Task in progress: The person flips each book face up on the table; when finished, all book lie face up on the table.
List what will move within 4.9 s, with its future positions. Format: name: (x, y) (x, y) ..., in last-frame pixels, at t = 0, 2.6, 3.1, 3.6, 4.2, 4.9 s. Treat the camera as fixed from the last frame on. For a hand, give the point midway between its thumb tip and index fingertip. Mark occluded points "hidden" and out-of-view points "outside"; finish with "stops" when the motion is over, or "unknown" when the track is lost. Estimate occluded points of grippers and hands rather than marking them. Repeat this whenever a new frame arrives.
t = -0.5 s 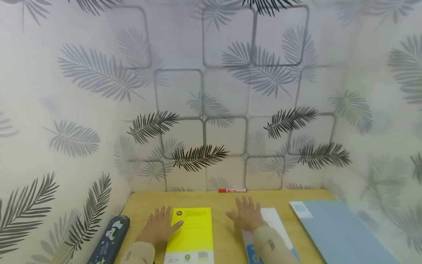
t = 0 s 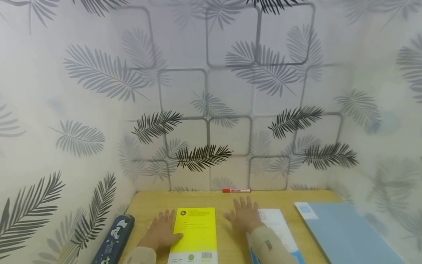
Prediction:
yellow book: (194, 235) (196, 230) (194, 230) (195, 228) (192, 221) (192, 215)
right hand: (229, 200) (210, 194) (211, 192) (214, 192) (216, 191) (214, 189)

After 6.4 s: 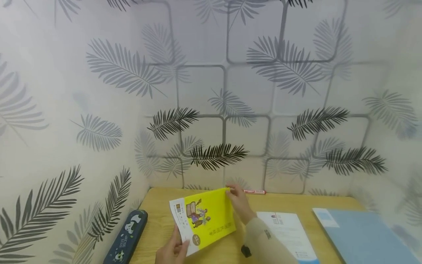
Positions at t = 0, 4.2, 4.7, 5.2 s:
yellow book: (204, 219) (206, 238) (206, 238) (205, 234)
left hand: (187, 225) (181, 247) (175, 223) (177, 225)
right hand: (226, 183) (225, 204) (231, 217) (232, 227)

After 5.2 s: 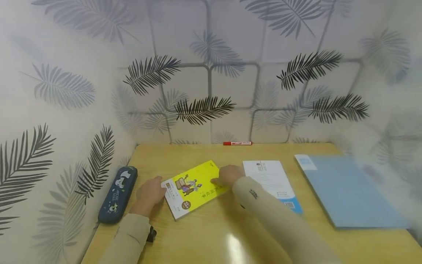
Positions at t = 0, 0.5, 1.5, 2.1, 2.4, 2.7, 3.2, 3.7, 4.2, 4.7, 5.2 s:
left hand: (167, 181) (168, 181) (174, 191) (179, 197) (181, 199) (182, 201) (182, 202) (181, 201) (182, 204) (203, 194) (244, 197)
right hand: (219, 180) (219, 176) (216, 170) (212, 170) (210, 170) (208, 168) (208, 167) (208, 167) (212, 164) (229, 157) (260, 160)

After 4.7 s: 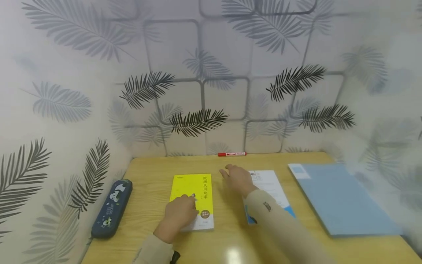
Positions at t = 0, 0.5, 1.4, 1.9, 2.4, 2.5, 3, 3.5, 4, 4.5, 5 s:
white and blue book: (268, 194) (268, 194) (265, 195) (266, 195) (268, 194) (268, 194) (268, 193) (268, 193) (268, 194) (268, 192) (265, 185)
left hand: (198, 204) (239, 206) (252, 212) (251, 214) (250, 216) (250, 216) (248, 217) (249, 218) (252, 216) (251, 215) (248, 205)
right hand: (224, 167) (254, 168) (262, 173) (262, 171) (267, 166) (268, 165) (270, 165) (270, 164) (273, 165) (273, 166) (273, 159)

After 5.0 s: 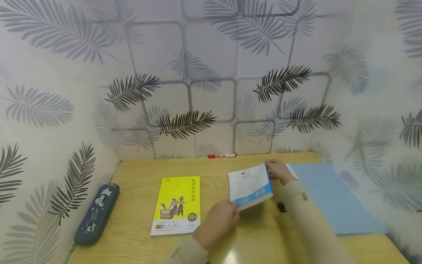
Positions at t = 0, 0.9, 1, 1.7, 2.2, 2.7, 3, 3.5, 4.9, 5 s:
white and blue book: (251, 186) (250, 179) (250, 178) (252, 178) (252, 177) (252, 178) (251, 179) (252, 180) (249, 192) (248, 193)
left hand: (235, 207) (236, 192) (235, 195) (238, 202) (241, 195) (238, 189) (235, 189) (234, 188) (234, 198) (233, 198)
right hand: (262, 160) (261, 157) (261, 157) (264, 153) (264, 148) (263, 146) (262, 147) (261, 148) (259, 162) (258, 163)

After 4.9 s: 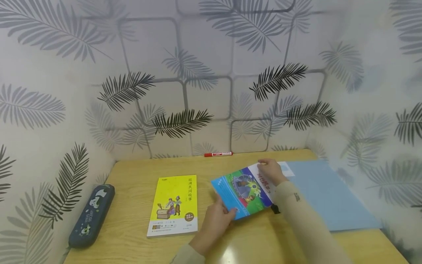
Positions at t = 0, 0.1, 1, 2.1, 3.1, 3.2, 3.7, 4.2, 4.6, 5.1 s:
white and blue book: (245, 191) (245, 191) (245, 196) (244, 199) (247, 199) (248, 199) (248, 200) (249, 200) stops
left hand: (231, 196) (229, 196) (228, 204) (229, 217) (220, 189) (219, 190) (220, 193) (229, 198) (241, 206) (242, 207)
right hand: (256, 160) (255, 161) (256, 167) (254, 171) (263, 186) (264, 187) (263, 187) (260, 182) (255, 184) (253, 176)

